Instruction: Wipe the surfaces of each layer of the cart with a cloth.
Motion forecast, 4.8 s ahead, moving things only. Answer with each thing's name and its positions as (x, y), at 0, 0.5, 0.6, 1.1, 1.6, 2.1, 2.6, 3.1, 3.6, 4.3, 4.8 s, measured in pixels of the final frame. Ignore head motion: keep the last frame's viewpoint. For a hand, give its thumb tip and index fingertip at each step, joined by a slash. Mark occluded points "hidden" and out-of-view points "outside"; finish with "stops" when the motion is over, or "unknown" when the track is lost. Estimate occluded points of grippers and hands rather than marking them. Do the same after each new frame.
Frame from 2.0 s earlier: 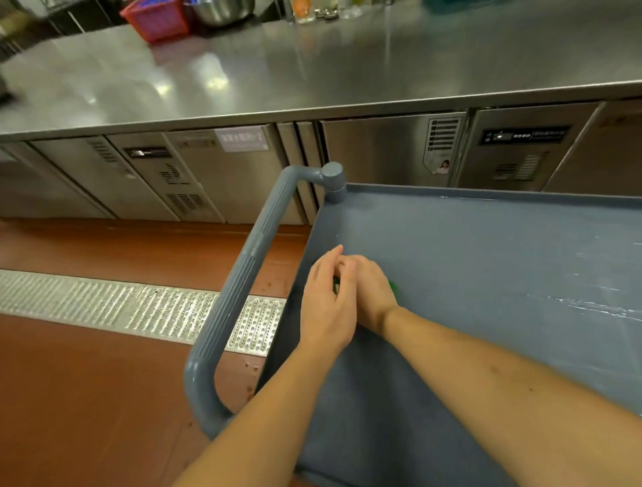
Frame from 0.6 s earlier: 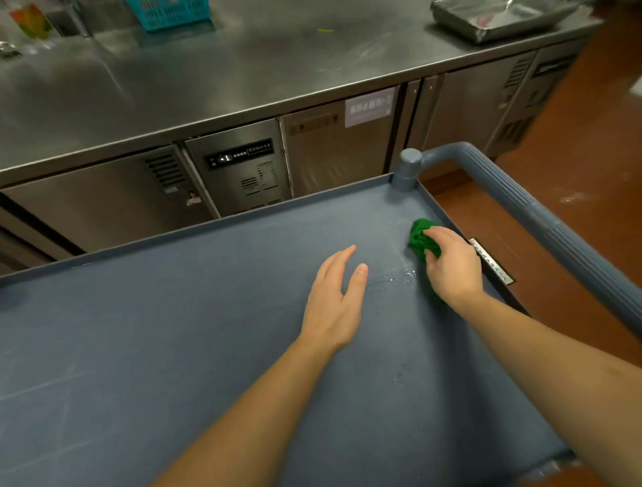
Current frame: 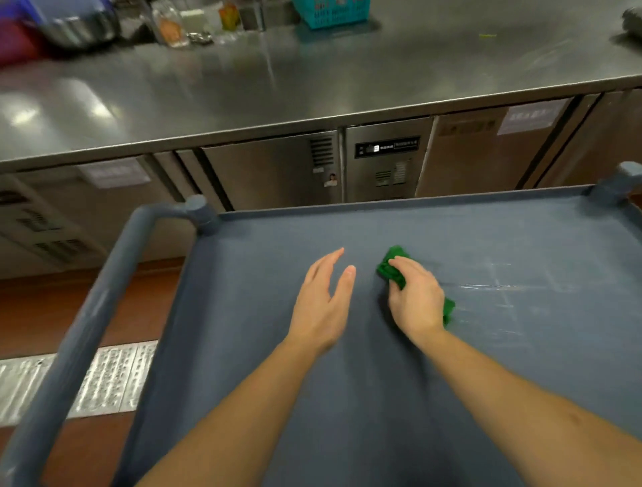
green cloth: (406, 276) (258, 252) (229, 260) (270, 298) (576, 288) outside (389, 384) (431, 403) (477, 423) outside outside
left hand: (350, 268)/(344, 247) (199, 291)/(193, 270) (191, 297)/(187, 276) (264, 288)/(260, 270) (564, 304)/(537, 282) outside (370, 392)/(356, 354) (185, 454)/(184, 411) (556, 399)/(525, 360) outside (566, 385)/(541, 351)
right hand: (394, 286)/(391, 264) (243, 251)/(247, 228) (214, 262)/(214, 238) (263, 312)/(248, 308) (595, 304)/(583, 275) outside (380, 406)/(363, 377) outside/(172, 458) (492, 428)/(469, 408) outside (500, 466)/(490, 437)

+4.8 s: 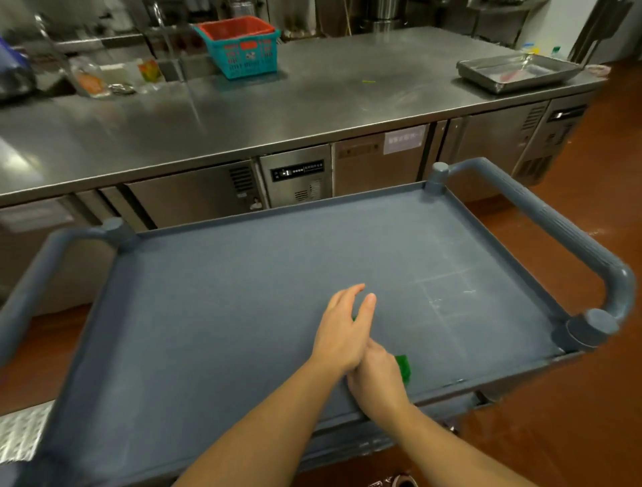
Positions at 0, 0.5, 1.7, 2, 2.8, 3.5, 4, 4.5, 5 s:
green cloth: (395, 365) (227, 400) (471, 280) (478, 290) (182, 388) (304, 369) (478, 302) (444, 287) (449, 317)
left hand: (369, 294)/(364, 282) (161, 361)/(162, 344) (440, 279)/(428, 267) (448, 285)/(437, 272) (128, 399)/(127, 376) (275, 332)/(274, 312) (408, 296)/(403, 282) (414, 282)/(406, 271) (416, 289)/(410, 276)
right hand: (348, 366)/(339, 347) (168, 442)/(159, 420) (488, 292)/(478, 273) (488, 307)/(483, 286) (170, 429)/(158, 404) (314, 380)/(298, 353) (496, 312)/(491, 292) (467, 296)/(456, 277) (452, 343)/(446, 315)

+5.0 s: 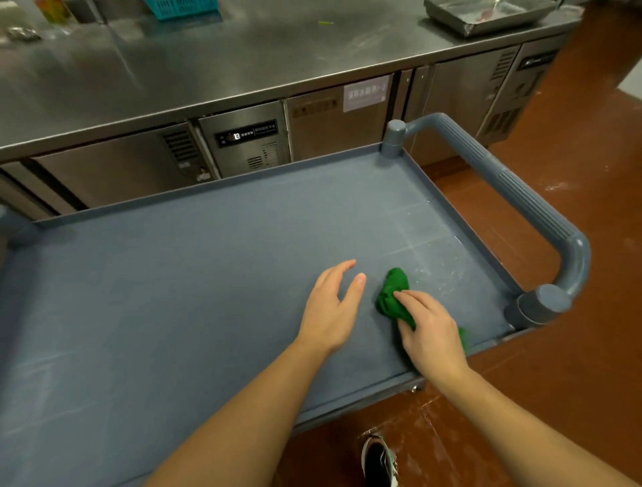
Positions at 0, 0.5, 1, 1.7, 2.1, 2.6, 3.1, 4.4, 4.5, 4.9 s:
green cloth: (400, 300) (263, 354) (248, 350) (293, 301) (310, 275) (319, 262) (400, 234) (284, 380) (283, 372) (269, 361)
gray three-tier utility cart: (241, 286) (241, 286) (262, 282) (264, 268) (270, 242) (268, 232) (259, 226) (314, 202) stops
left hand: (360, 276)/(355, 260) (234, 325)/(234, 303) (252, 463)/(228, 399) (294, 409)/(267, 367) (316, 352)/(286, 314) (307, 337)/(273, 300) (299, 324)/(260, 296) (195, 401)/(192, 381) (188, 401)/(184, 385) (218, 378)/(212, 364)
right hand: (402, 328)/(397, 299) (248, 389)/(233, 359) (250, 344)/(245, 319) (301, 304)/(293, 278) (317, 288)/(313, 260) (337, 268)/(320, 249) (415, 235)/(406, 216) (278, 374)/(273, 355) (275, 365)/(270, 348) (267, 357)/(258, 344)

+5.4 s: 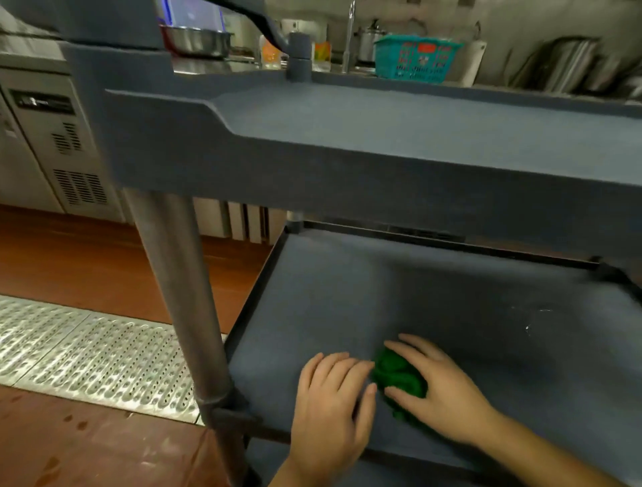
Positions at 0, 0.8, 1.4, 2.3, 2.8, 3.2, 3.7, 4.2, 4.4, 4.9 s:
green cloth: (399, 378) (341, 316) (489, 348) (529, 385) (585, 367) (539, 336) (446, 325) (456, 341) (459, 348) (587, 366)
left hand: (372, 385)/(374, 368) (328, 286)/(329, 272) (333, 292)/(333, 282) (519, 361)/(515, 341) (536, 346)/(524, 321) (487, 334)/(477, 311) (457, 328)/(449, 302) (445, 328)/(441, 336) (446, 336)/(446, 341) (443, 338)/(447, 329)
right hand: (388, 392)/(383, 341) (328, 312)/(326, 291) (486, 355)/(483, 335) (525, 386)/(514, 364) (590, 370)/(576, 349) (538, 329)/(534, 324) (444, 318)/(437, 312) (454, 343)/(443, 327) (457, 349)/(445, 333) (584, 374)/(577, 353)

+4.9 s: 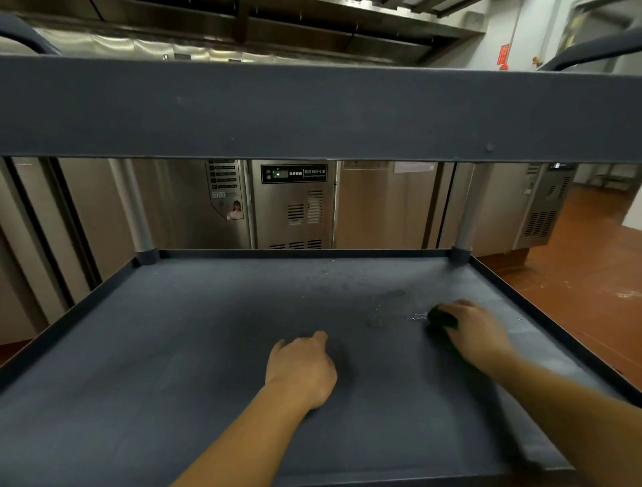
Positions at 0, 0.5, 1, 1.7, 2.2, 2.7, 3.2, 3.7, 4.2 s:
green cloth: (442, 318) (436, 306) (341, 303) (443, 286) (271, 298) (367, 291) (474, 296) (286, 303) (421, 312)
left hand: (321, 346)/(324, 335) (343, 319)/(337, 301) (312, 292)/(304, 284) (349, 294)/(339, 277) (275, 302)/(282, 291) (307, 300)/(298, 288) (326, 309)/(324, 290) (288, 310)/(285, 295) (350, 299)/(342, 285)
right hand: (443, 326)/(433, 310) (432, 306)/(429, 305) (350, 306)/(338, 297) (427, 284)/(443, 274) (258, 305)/(259, 301) (371, 298)/(363, 283) (472, 301)/(472, 289) (284, 314)/(278, 293) (431, 320)/(418, 295)

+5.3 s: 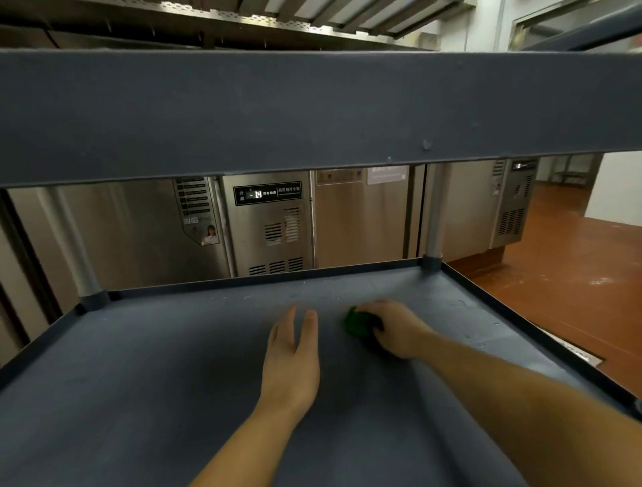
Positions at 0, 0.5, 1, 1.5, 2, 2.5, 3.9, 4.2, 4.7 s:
green cloth: (361, 323) (446, 307) (277, 292) (248, 303) (399, 294) (359, 281) (311, 295) (335, 293) (206, 289)
left hand: (308, 311)/(293, 295) (321, 319)/(306, 305) (228, 320)/(220, 308) (216, 319)/(217, 311) (260, 319)/(255, 308) (238, 312)/(239, 301) (182, 320)/(187, 307) (189, 320)/(193, 305) (70, 362)/(81, 337)
right hand: (376, 327)/(356, 309) (443, 319)/(442, 291) (273, 307)/(279, 289) (250, 304)/(252, 301) (414, 298)/(406, 289) (353, 290)/(365, 280) (329, 281)/(322, 278) (342, 296)/(348, 289) (195, 304)/(200, 290)

